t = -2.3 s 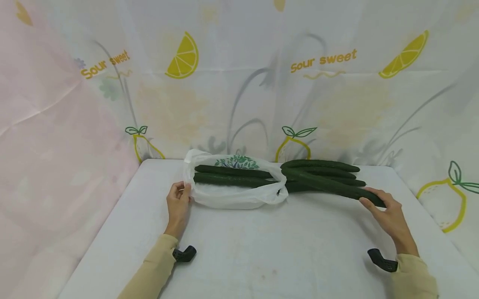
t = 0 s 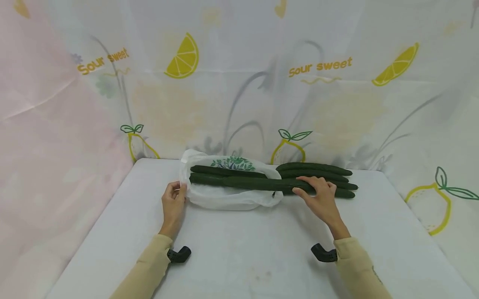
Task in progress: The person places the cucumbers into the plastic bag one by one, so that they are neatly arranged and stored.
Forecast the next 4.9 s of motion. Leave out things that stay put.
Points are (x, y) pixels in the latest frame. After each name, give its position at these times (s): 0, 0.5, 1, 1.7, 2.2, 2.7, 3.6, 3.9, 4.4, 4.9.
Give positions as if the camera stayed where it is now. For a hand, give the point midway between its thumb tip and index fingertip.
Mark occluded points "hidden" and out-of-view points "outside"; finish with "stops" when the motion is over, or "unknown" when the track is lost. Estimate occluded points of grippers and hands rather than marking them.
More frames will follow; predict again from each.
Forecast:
long dark green cucumber: (269, 184) (263, 185) (254, 187) (243, 188) (238, 187) (233, 186) stops
right hand: (292, 186) (285, 186) (275, 186) (264, 187) (258, 185) (251, 184) stops

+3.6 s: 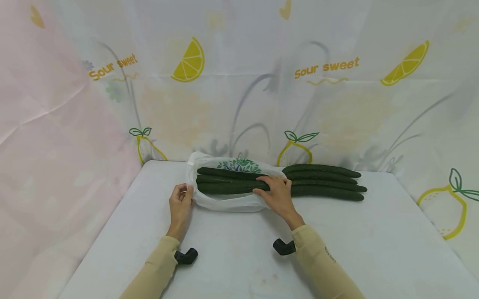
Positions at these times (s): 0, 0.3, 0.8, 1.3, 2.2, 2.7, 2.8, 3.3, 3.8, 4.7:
right hand: (251, 185) (250, 185) (251, 185) (254, 185) (256, 192) (271, 191) (277, 191) (282, 192) (276, 191) (287, 189)

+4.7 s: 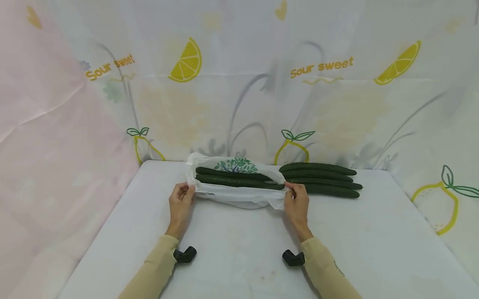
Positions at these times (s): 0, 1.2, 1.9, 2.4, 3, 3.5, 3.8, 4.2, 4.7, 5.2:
right hand: (284, 187) (242, 170) (246, 169) (277, 168) (294, 173) (312, 178) (324, 181) (336, 185) (342, 191) (336, 193)

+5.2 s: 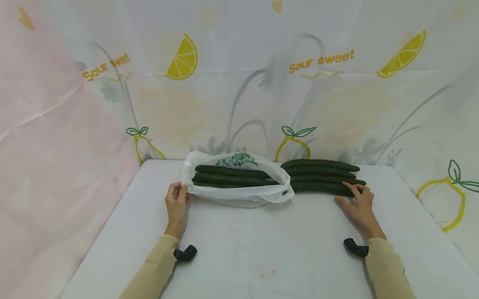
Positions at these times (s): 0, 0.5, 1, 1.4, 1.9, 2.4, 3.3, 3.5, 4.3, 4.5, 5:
curved dark green cucumber: (322, 188) (320, 189) (321, 191) (323, 189) (325, 187) (332, 179) (342, 165) (340, 163) (320, 161) (313, 163) (297, 167)
right hand: (338, 190) (337, 193) (337, 195) (339, 194) (343, 193) (358, 188) (363, 180) (360, 178) (340, 176) (334, 175) (318, 176)

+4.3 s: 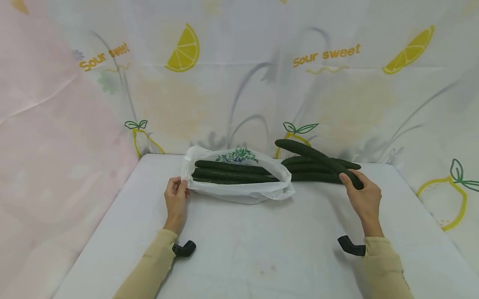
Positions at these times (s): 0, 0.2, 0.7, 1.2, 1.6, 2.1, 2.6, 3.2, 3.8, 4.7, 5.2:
curved dark green cucumber: (323, 158) (315, 160) (299, 163) (286, 163) (276, 162) (266, 162) (255, 163) (246, 163) (238, 162) (232, 161) (231, 162)
right hand: (342, 173) (335, 173) (319, 173) (307, 172) (297, 170) (287, 168) (277, 167) (267, 166) (258, 163) (249, 161) (249, 161)

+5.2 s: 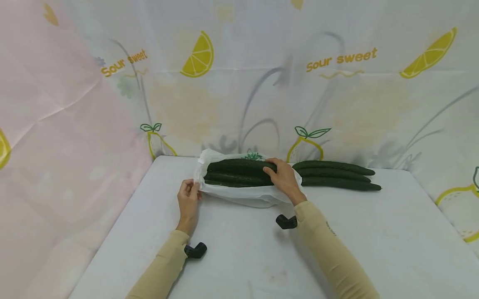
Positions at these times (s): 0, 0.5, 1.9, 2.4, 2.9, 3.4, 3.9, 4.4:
right hand: (260, 164) (262, 166) (260, 170) (260, 170) (261, 170) (273, 167) (300, 168) (317, 171)

